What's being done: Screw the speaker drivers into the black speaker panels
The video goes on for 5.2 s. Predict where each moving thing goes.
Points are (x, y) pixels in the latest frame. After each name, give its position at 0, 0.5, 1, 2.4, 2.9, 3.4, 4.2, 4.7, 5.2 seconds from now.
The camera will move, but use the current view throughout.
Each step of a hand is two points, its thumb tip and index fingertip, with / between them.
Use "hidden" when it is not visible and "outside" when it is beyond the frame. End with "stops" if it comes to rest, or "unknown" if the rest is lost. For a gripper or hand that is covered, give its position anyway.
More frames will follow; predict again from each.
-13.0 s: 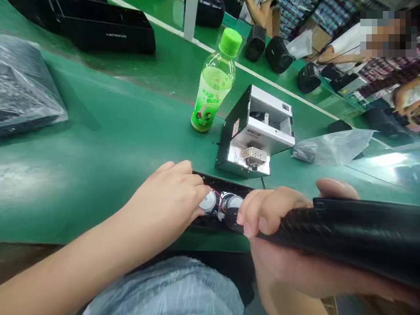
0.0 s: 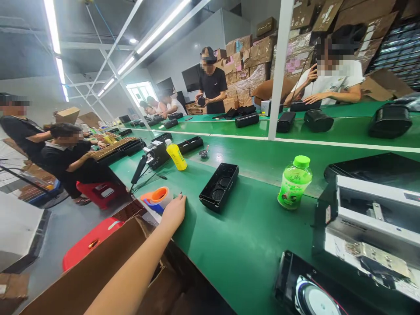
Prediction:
black electric screwdriver: hidden hidden hidden hidden hidden outside (399, 260) (346, 235) (330, 228)
black speaker panel with two drivers: (322, 293) (322, 293) (322, 293) outside outside outside outside outside outside
left hand: (190, 206)/(187, 199) (191, 202)/(187, 196) (307, 191)/(307, 193) outside/(292, 242) (297, 275)/(309, 275) (312, 255)/(310, 268) outside/(289, 240) outside/(295, 242) outside/(295, 241)

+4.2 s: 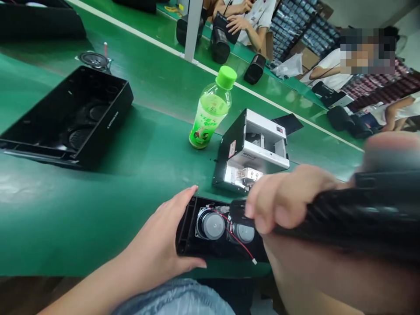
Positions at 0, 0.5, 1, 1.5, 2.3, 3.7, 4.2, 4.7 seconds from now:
black electric screwdriver: hidden (257, 191) (244, 190) (269, 197) outside hidden hidden hidden
left hand: (200, 261)/(192, 188) (206, 265)/(197, 189) (206, 264)/(197, 188) (208, 261)/(198, 188) (196, 249)/(192, 187) (201, 259)/(195, 189) (206, 269)/(200, 188) (206, 268)/(201, 187)

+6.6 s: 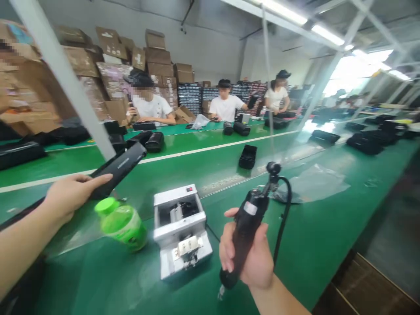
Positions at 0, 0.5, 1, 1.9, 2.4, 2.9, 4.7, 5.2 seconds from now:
black electric screwdriver: (244, 232) (235, 233) (232, 231) (217, 225) (217, 225) (217, 225) (223, 219) (242, 233)
black speaker panel with two drivers: (112, 173) (189, 177) stops
round speaker driver with red wire: hidden hidden (79, 207) outside outside outside outside outside
right hand: (263, 221)/(226, 215) (252, 222)/(217, 218) (239, 215)/(220, 209) unknown

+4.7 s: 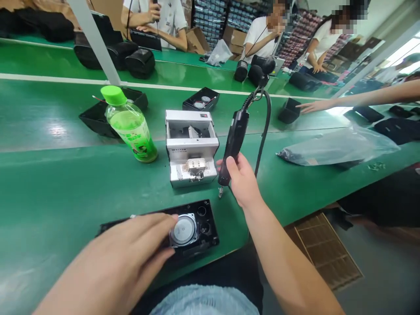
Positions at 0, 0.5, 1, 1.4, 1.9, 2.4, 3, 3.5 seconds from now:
black electric screwdriver: (233, 147) (258, 151) (262, 105) (183, 105) (213, 125) (237, 168) (264, 144) (288, 139)
black speaker panel with mesh grilles: (161, 241) (149, 252) (161, 246) (167, 244) (164, 246) stops
left hand: (169, 242)/(178, 220) (179, 234)/(188, 220) (174, 243)/(191, 217) (177, 243)/(192, 228) (177, 245)/(192, 226) (179, 244)/(189, 223) (186, 182)/(191, 180) (194, 170)/(194, 183)
right hand: (227, 155)/(224, 153) (271, 149)/(254, 154) (310, 83)/(240, 97) (228, 109)/(187, 112) (265, 121)/(207, 108) (316, 135)/(241, 119) (337, 114)/(271, 109) (343, 117)/(286, 109)

